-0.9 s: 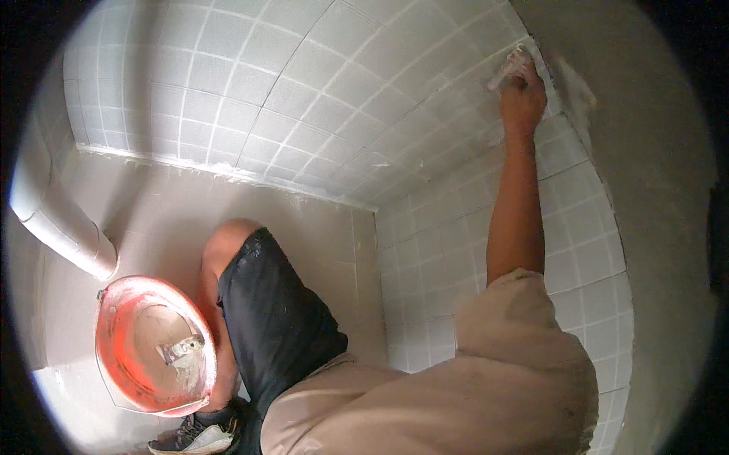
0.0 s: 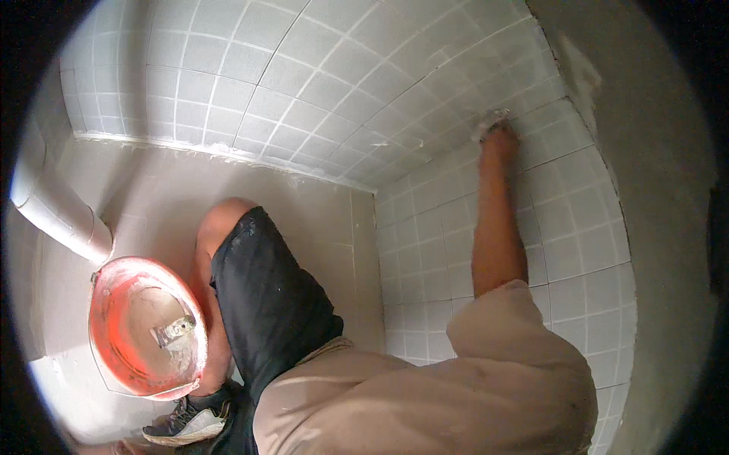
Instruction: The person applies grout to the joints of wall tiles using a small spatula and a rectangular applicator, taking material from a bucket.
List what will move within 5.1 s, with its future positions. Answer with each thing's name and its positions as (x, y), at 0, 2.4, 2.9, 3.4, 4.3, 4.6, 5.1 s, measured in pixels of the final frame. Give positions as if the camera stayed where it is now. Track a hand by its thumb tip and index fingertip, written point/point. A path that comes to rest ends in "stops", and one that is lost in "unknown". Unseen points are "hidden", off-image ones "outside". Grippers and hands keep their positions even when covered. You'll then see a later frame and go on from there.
rectangular grout applicator: (490, 124) (464, 134) (392, 141) (364, 122) (395, 149) (369, 117) (353, 151)
right hand: (476, 120)/(479, 114) (445, 127)/(450, 120) (392, 145)/(395, 120) (365, 142)/(370, 114) (402, 150)/(415, 137) (374, 127)/(376, 104) (364, 154)/(365, 136)

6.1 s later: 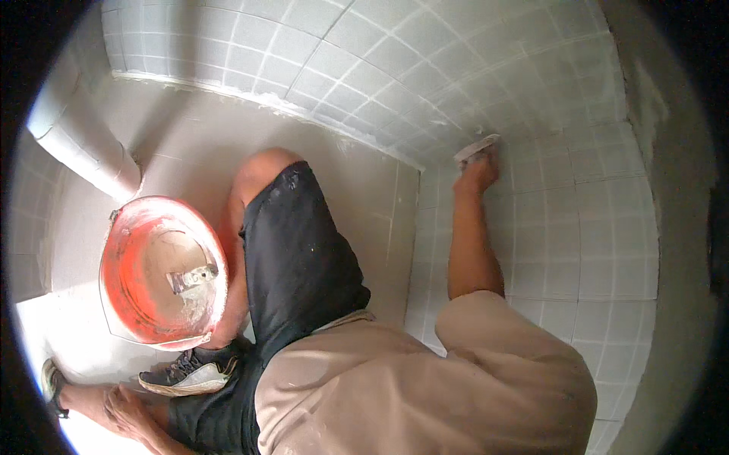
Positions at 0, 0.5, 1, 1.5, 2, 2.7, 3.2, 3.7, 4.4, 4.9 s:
rectangular grout applicator: (476, 148) (465, 160) (454, 146) (445, 151) (494, 72) hidden hidden outside outside outside
right hand: (477, 143)/(478, 138) (466, 154)/(471, 150) (458, 152)/(458, 146) (448, 148)/(452, 138) (506, 75)/(506, 57) unknown

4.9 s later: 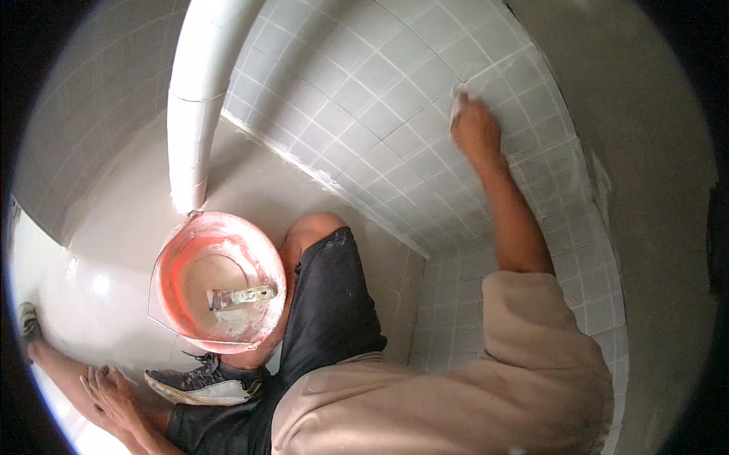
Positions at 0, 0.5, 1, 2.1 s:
rectangular grout applicator: (458, 102) (487, 101) (458, 118) (450, 114)
right hand: (462, 114)/(466, 97) (494, 99)/(502, 83) (461, 117)/(461, 97) (450, 125)/(452, 103)

